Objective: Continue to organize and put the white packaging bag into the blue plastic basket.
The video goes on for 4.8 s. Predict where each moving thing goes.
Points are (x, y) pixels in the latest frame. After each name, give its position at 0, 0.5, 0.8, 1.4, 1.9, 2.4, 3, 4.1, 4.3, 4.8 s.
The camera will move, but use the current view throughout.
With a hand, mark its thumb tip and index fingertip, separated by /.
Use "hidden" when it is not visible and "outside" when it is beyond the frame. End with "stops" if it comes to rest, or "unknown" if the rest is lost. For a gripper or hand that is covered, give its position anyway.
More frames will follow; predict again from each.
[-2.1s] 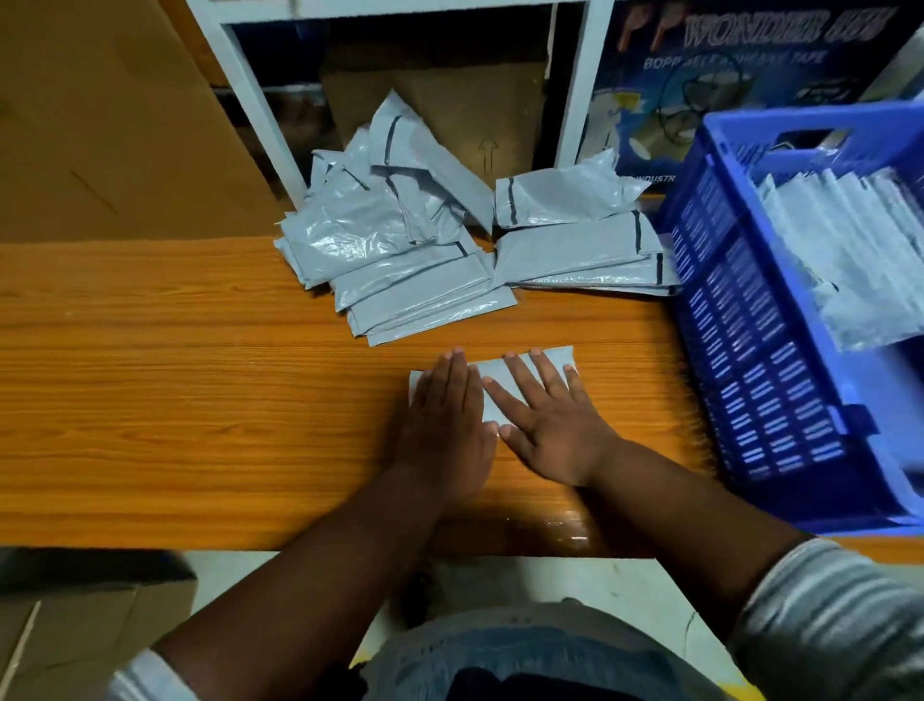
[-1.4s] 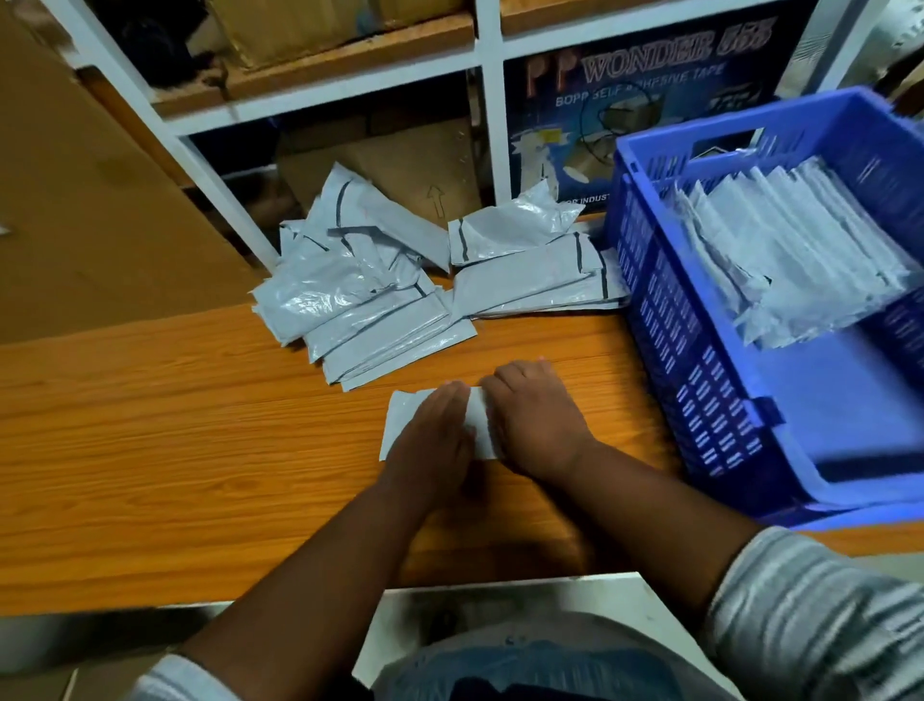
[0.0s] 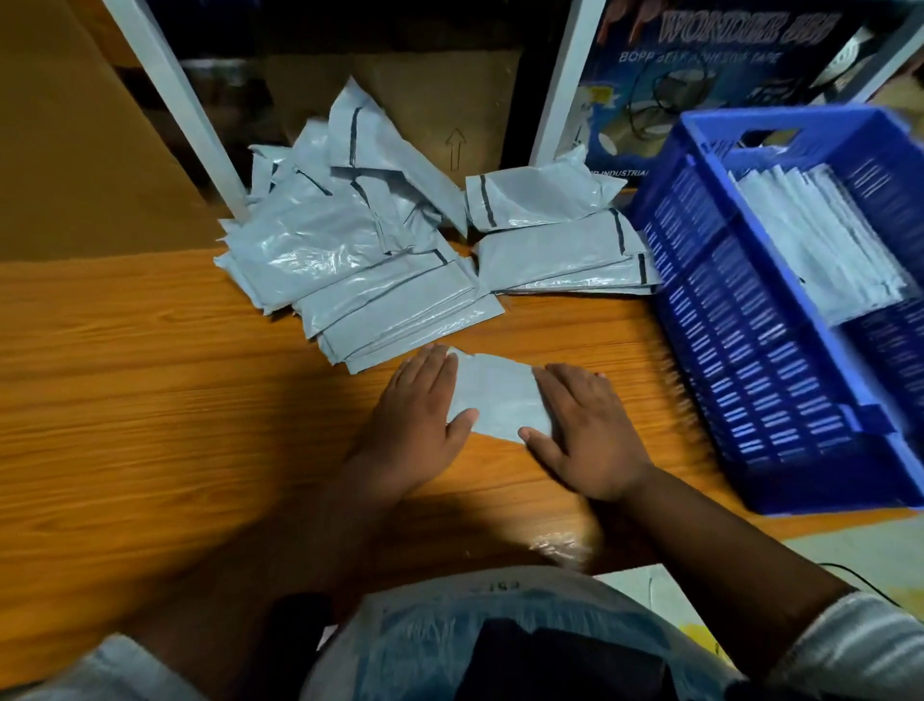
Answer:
white packaging bag: (498, 396) (606, 352) (772, 221) (770, 250) (737, 263) hidden hidden hidden hidden hidden
white packaging bag: (306, 249) (306, 249) (306, 249) (306, 249) (306, 249) (306, 249) (315, 243) (521, 431) (524, 440) (534, 436)
left hand: (471, 408)/(451, 355) (541, 286)/(533, 285) (703, 192)/(680, 214) (774, 220)/(744, 230) (742, 202)/(710, 242) (612, 196)/(598, 222) (279, 257)/(219, 236) (458, 486)/(483, 452) (498, 431)/(478, 387) (505, 425)/(474, 385)
right hand: (526, 427)/(544, 366) (601, 307)/(625, 318) (782, 181)/(825, 206) (776, 208)/(800, 217) (743, 206)/(759, 205) (703, 118)/(703, 121) (385, 278)/(388, 270) (559, 488)/(541, 435) (563, 493)/(549, 450) (515, 429)/(515, 383)

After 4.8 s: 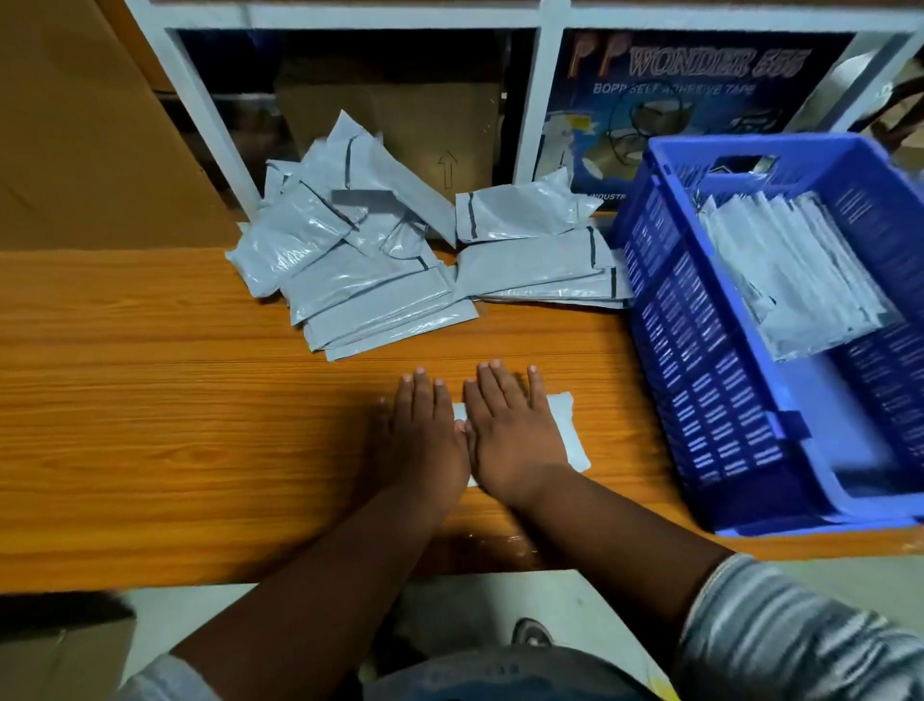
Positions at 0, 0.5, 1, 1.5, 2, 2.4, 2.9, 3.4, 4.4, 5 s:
white packaging bag: (498, 438) (490, 436) (488, 441) (493, 439) (496, 435) (490, 435) (490, 432) (485, 434) (487, 431) (541, 435)
left hand: (460, 418)/(437, 380) (463, 412)/(437, 370) (486, 419)/(456, 378) (519, 434)/(504, 392) (515, 424)/(502, 380) (501, 473)/(501, 419) (473, 483)/(457, 421) (457, 466)/(448, 409) (455, 485)/(461, 417) (468, 372)/(443, 387)
right hand: (464, 420)/(475, 380) (471, 410)/(473, 378) (491, 414)/(497, 374) (521, 400)/(513, 374) (529, 409)/(532, 368) (527, 472)/(523, 415) (498, 488)/(493, 429) (470, 457)/(462, 424) (470, 466)/(476, 402) (500, 391)/(550, 400)

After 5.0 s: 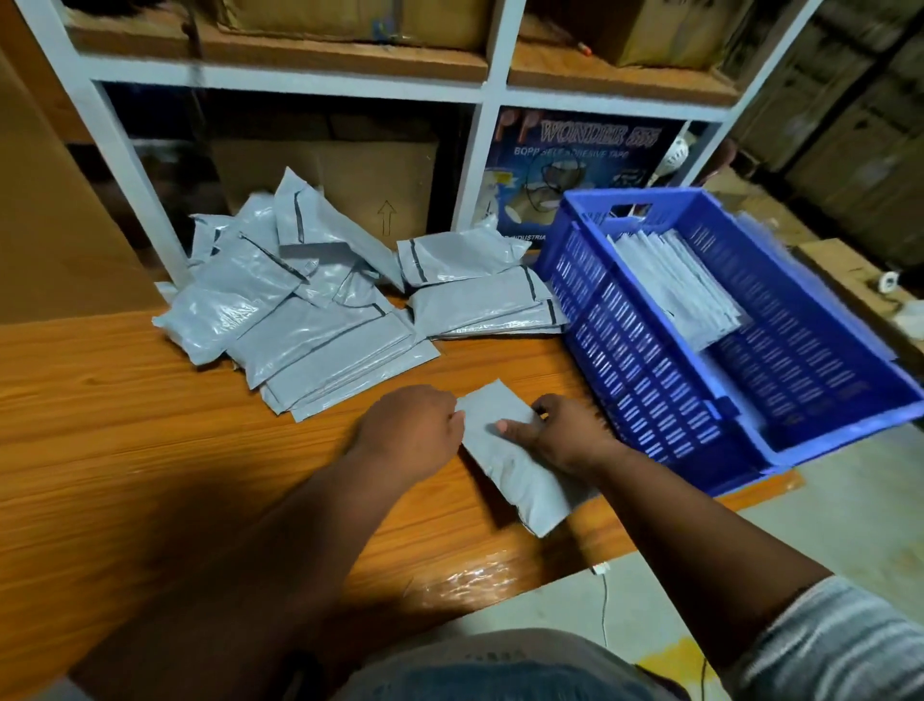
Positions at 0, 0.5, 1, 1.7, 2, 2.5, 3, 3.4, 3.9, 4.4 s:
white packaging bag: (520, 457) (661, 276) (636, 299) hidden hidden hidden hidden hidden hidden hidden
white packaging bag: (303, 331) (303, 331) (303, 331) (303, 331) (303, 331) (303, 330) (340, 303) (451, 363) (483, 484) (486, 478)
left hand: (460, 410)/(439, 427) (585, 294)/(563, 317) (594, 292)/(577, 313) (487, 297)/(475, 320) (369, 337)/(358, 334) (268, 381)/(249, 350) (287, 295)/(288, 296) (384, 298)/(391, 311) (411, 457)/(384, 459) (432, 457)/(388, 427)
right hand: (493, 422)/(530, 422) (674, 234)/(697, 252) (634, 262)/(642, 267) (611, 197)/(618, 205) (477, 257)/(487, 261) (400, 393)/(418, 397) (407, 360)/(406, 340) (546, 303)/(539, 301) (558, 412)/(569, 392) (464, 458)/(461, 419)

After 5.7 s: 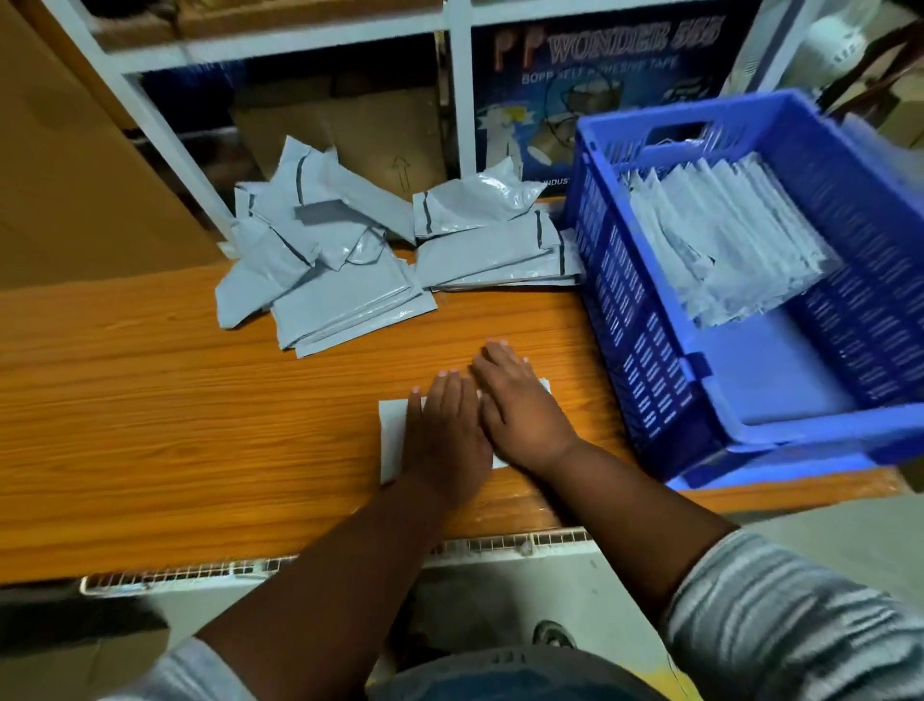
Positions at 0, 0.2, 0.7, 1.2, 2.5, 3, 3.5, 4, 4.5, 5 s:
white packaging bag: (465, 431) (468, 433) (466, 417) (472, 414) (463, 412) (492, 390) (485, 388) (560, 300) (722, 188) (628, 254)
left hand: (479, 421)/(463, 382) (485, 424)/(468, 387) (489, 456)/(483, 396) (449, 451)/(433, 392) (440, 448)/(437, 388) (434, 433)/(440, 370) (404, 386)/(406, 330) (451, 274)/(443, 288) (570, 213)/(554, 231) (553, 234)/(536, 251)
right hand: (485, 398)/(476, 363) (498, 413)/(500, 373) (492, 453)/(491, 395) (454, 459)/(451, 401) (441, 433)/(450, 381) (443, 424)/(460, 366) (442, 388)/(487, 354) (520, 250)/(551, 253) (719, 118)/(746, 129) (621, 217)/(631, 216)

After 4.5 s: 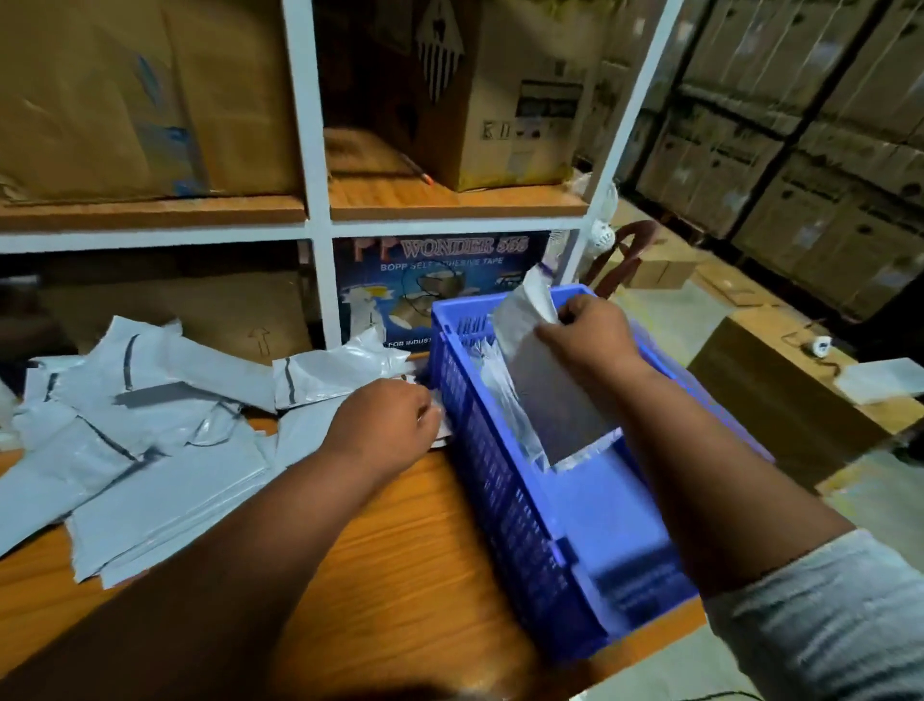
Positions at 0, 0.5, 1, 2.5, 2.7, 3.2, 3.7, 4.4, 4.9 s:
white packaging bag: (553, 369) (496, 409) hidden hidden hidden hidden hidden hidden hidden
white packaging bag: (170, 499) (170, 499) (170, 499) (148, 487) (192, 520) (311, 672) (331, 660) (325, 664) (326, 633)
left hand: (438, 402)/(425, 416) (423, 414)/(408, 429) (372, 410)/(360, 431) (17, 480)/(36, 488) (50, 490)/(69, 498) (191, 671)/(175, 675) (333, 618)/(296, 573) (301, 630)/(264, 591) (291, 611)/(263, 576)
right hand: (542, 327)/(562, 337) (479, 384)/(487, 385) (481, 332)/(491, 339) (201, 470)/(218, 437) (249, 471)/(264, 448) (383, 585)/(391, 577) (360, 608)/(370, 551) (311, 629)/(327, 571) (311, 598)/(325, 540)

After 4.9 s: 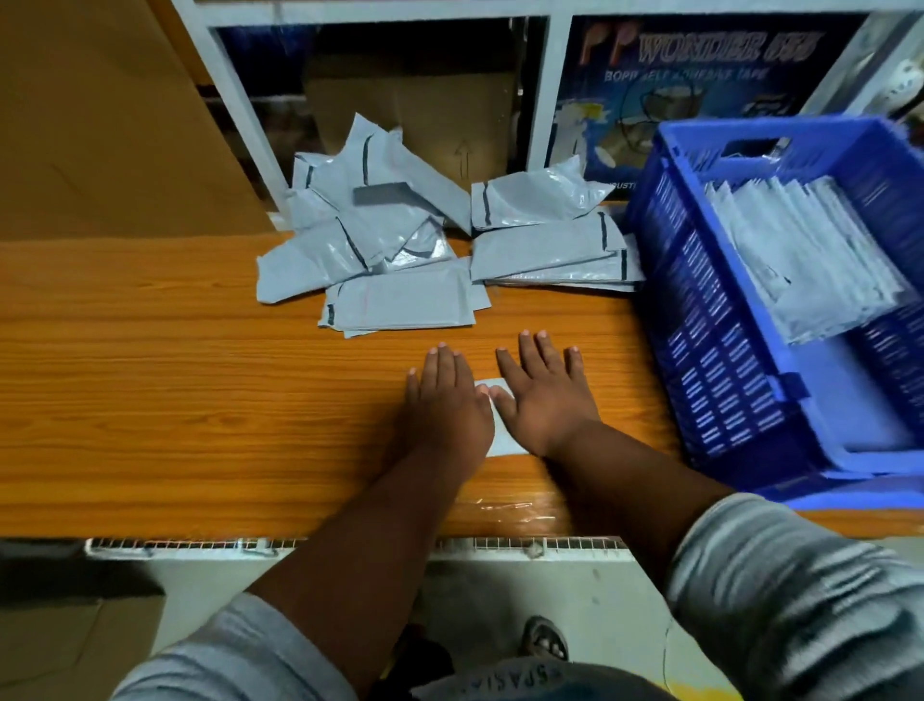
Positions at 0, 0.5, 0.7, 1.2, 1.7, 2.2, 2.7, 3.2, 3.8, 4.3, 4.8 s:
white packaging bag: (498, 418) (491, 416) (487, 410) (487, 407) (494, 408) (502, 406) (500, 406) (491, 399) (498, 390) (649, 287) (824, 177)
left hand: (480, 386)/(454, 359) (446, 396)/(423, 360) (445, 394)/(425, 363) (456, 428)/(445, 378) (475, 433)/(479, 387) (506, 443)/(507, 397) (460, 436)/(432, 382) (464, 442)/(440, 372) (448, 387)/(426, 363) (581, 302)/(564, 302) (669, 236)/(648, 260)
right hand: (496, 381)/(507, 345) (457, 392)/(465, 357) (457, 386)/(462, 350) (465, 427)/(463, 384) (499, 428)/(499, 382) (528, 422)/(525, 379) (542, 415)/(556, 362) (517, 428)/(535, 360) (486, 366)/(523, 358) (649, 254)/(674, 266) (848, 133)/(839, 148)

